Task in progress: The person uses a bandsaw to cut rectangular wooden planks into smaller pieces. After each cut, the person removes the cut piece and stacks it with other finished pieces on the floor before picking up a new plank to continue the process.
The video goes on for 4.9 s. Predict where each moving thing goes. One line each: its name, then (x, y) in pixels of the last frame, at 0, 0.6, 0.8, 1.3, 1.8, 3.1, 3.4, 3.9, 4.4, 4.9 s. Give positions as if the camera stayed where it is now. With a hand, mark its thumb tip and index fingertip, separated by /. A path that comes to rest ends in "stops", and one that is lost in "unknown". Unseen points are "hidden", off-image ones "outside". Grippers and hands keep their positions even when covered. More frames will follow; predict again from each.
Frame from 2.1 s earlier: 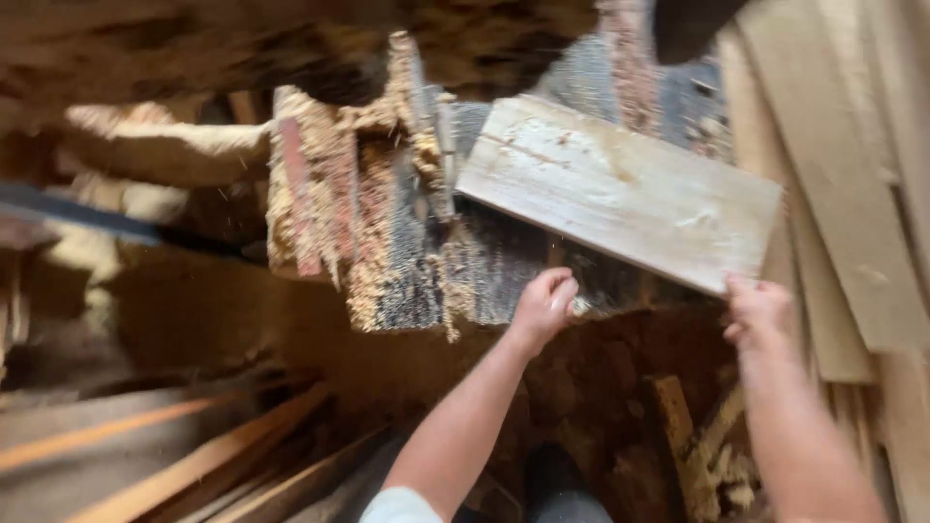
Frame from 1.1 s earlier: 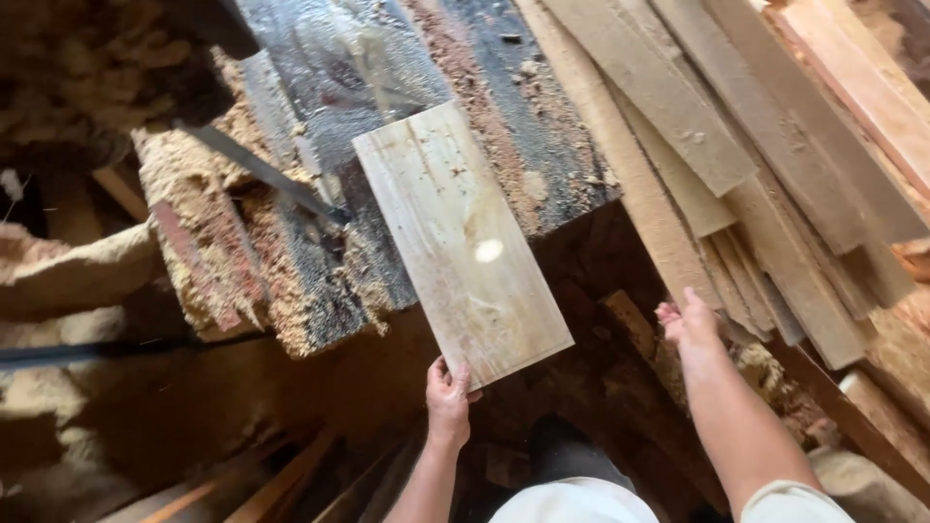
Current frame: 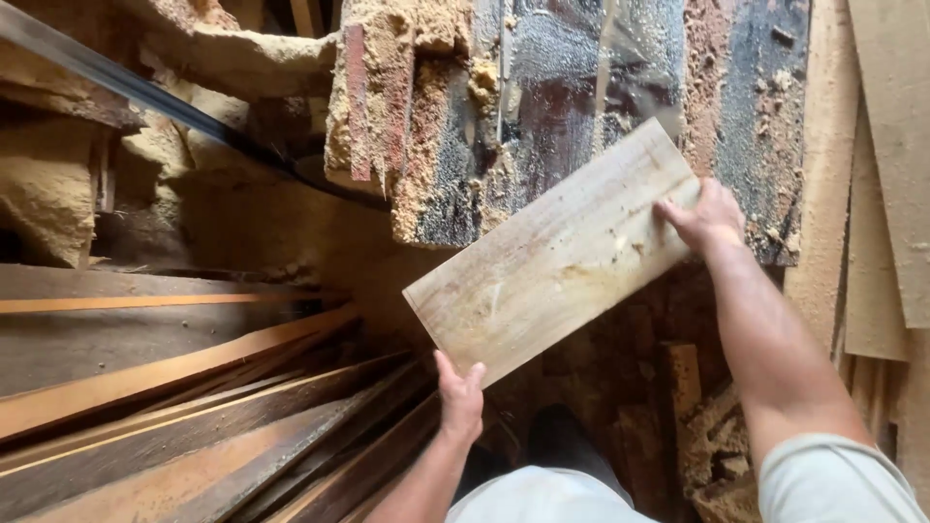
pale whitish wooden plank: (555, 250) (637, 253) (643, 236) (648, 215) (649, 209) (649, 203) (647, 204) (648, 200) (647, 193) (648, 179)
left hand: (476, 363)/(434, 351) (497, 313)/(473, 262) (501, 295)/(479, 243) (502, 276)/(482, 225) (504, 272)/(483, 221) (503, 269)/(483, 219) (503, 269)/(483, 218) (502, 262)/(482, 212) (500, 255)/(484, 203) (502, 242)/(484, 192)
right hand: (654, 205)/(693, 198) (743, 266)/(779, 277) (748, 254)/(784, 270) (755, 235)/(780, 250) (757, 227)/(784, 243) (756, 220)/(797, 235) (754, 220)/(796, 235) (756, 220)/(786, 243) (754, 209)/(789, 227) (753, 196)/(802, 211)

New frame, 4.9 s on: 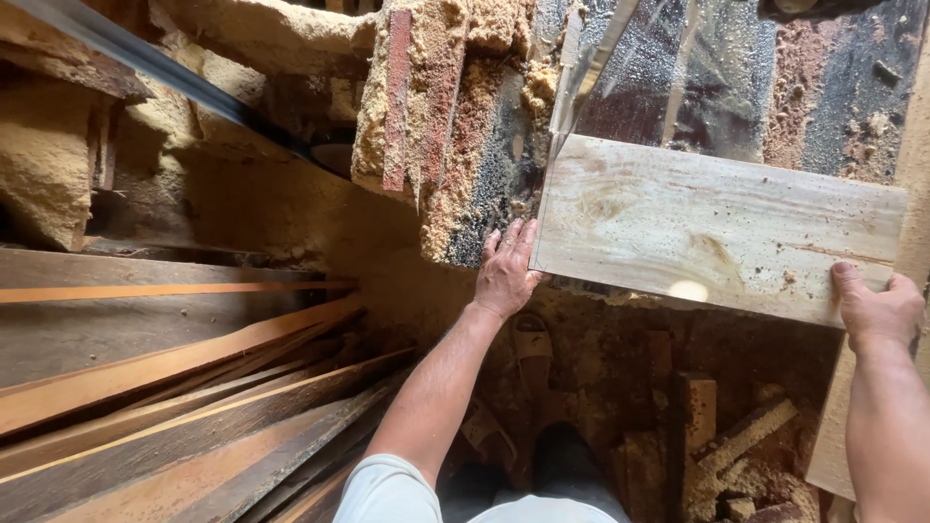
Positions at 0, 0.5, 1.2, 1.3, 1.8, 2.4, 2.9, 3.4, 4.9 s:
pale whitish wooden plank: (718, 228) (721, 212) (726, 189) (726, 184) (729, 158) (734, 156) (739, 130) (751, 120) outside
left hand: (542, 276)/(530, 221) (544, 263)/(532, 207) (546, 235)/(535, 190) (546, 230)/(536, 189) (549, 202)/(535, 185) (604, 202)/(617, 216) (603, 178)/(616, 192) (610, 162)/(621, 178) outside
right hand: (834, 260)/(886, 282) (837, 243)/(862, 262) (838, 216)/(871, 241) (839, 213)/(870, 240) (844, 182)/(881, 204) (850, 179)/(884, 195) (851, 152)/(901, 175) (859, 145)/(904, 153) outside

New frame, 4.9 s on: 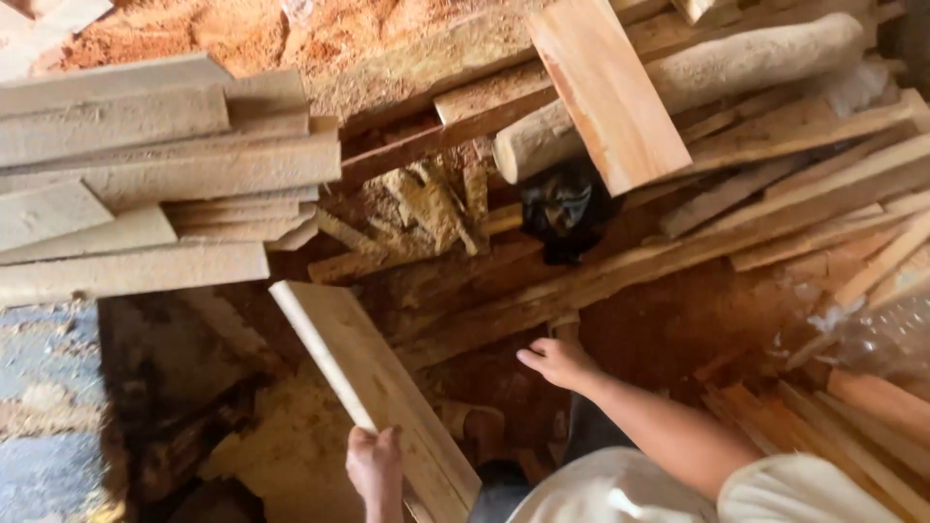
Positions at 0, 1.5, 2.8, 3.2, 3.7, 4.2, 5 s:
pale whitish wooden plank: (381, 404) (510, 67) hidden hidden hidden hidden hidden
orange-toned wooden plank: (606, 87) (642, 57) outside outside outside outside outside
left hand: (395, 426)/(384, 438) (623, 175)/(600, 183) outside outside outside outside outside
right hand: (520, 351)/(532, 359) (681, 148)/(682, 162) (383, 478)/(399, 452) (298, 517)/(321, 493) outside/(269, 498) outside/(257, 503) outside/(240, 514)

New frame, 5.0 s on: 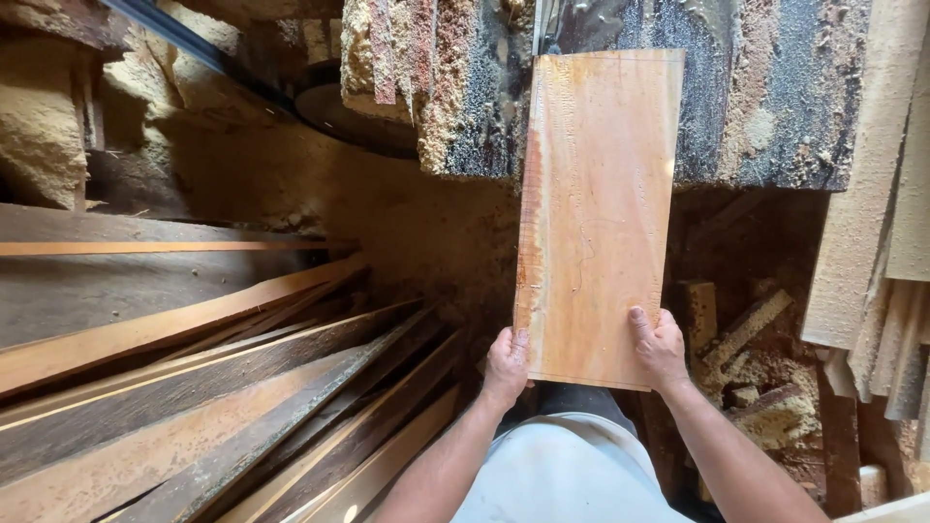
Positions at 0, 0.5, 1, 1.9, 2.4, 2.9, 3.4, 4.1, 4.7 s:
orange-toned wooden plank: (597, 218) (598, 211) (599, 203) (603, 182) (605, 170) (606, 157) (608, 141) (610, 116) (612, 87)
left hand: (520, 329)/(530, 338) (522, 324)/(531, 333) (524, 314)/(533, 324) (529, 295)/(537, 307) (531, 282)/(539, 295) (534, 271)/(541, 283) (535, 255)/(543, 268) (535, 230)/(543, 245) (536, 205)/(543, 221)
right hand: (632, 304)/(637, 320) (634, 298)/(639, 314) (636, 290)/(641, 306) (639, 270)/(645, 286) (641, 255)/(647, 274) (643, 242)/(649, 261) (645, 224)/(652, 245) (644, 200)/(652, 222) (647, 176)/(653, 199)

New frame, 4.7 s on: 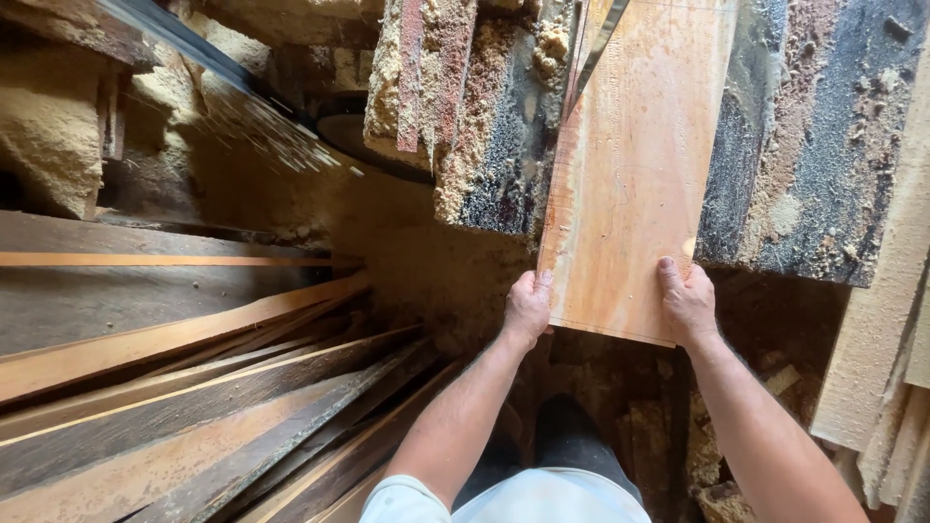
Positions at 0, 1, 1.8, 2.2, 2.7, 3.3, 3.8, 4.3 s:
orange-toned wooden plank: (636, 163) (640, 128) (643, 106) (644, 96) (647, 84) (645, 71) (647, 70) (650, 62)
left hand: (547, 271)/(553, 286) (547, 244)/(553, 262) (556, 274)/(540, 234) (555, 260)/(542, 220) (556, 247)/(545, 209) (554, 238)/(545, 203) (554, 229)/(545, 204) (557, 214)/(549, 193)
right hand: (664, 254)/(668, 276) (597, 310)/(629, 244) (602, 283)/(635, 217) (602, 268)/(635, 202) (606, 256)/(638, 187) (604, 244)/(639, 177) (605, 236)/(642, 168) (610, 223)/(647, 155)

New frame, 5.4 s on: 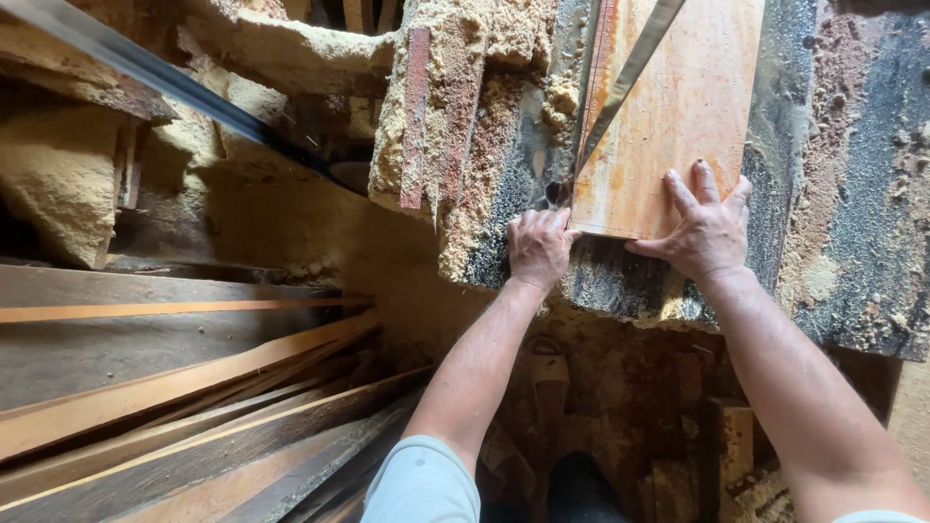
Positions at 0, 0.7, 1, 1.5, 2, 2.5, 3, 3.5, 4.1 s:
orange-toned wooden plank: (670, 86) (673, 65) (673, 59) (673, 45) (704, 20) (731, 27) (758, 262) (734, 345) (736, 318)
left hand: (577, 233)/(567, 215) (584, 209)/(568, 203) (579, 209)/(565, 203) (574, 214)/(564, 209) (582, 224)/(568, 218) (709, 196)/(669, 151) (620, 433)/(595, 378) (562, 397)/(534, 360) (556, 353)/(534, 306)
right hand: (630, 249)/(671, 177) (634, 225)/(675, 145) (635, 216)/(676, 135) (634, 199)/(677, 117) (690, 165)/(768, 91) (753, 146)/(799, 123) (753, 414)/(755, 405) (624, 421)/(626, 426) (885, 365)/outside

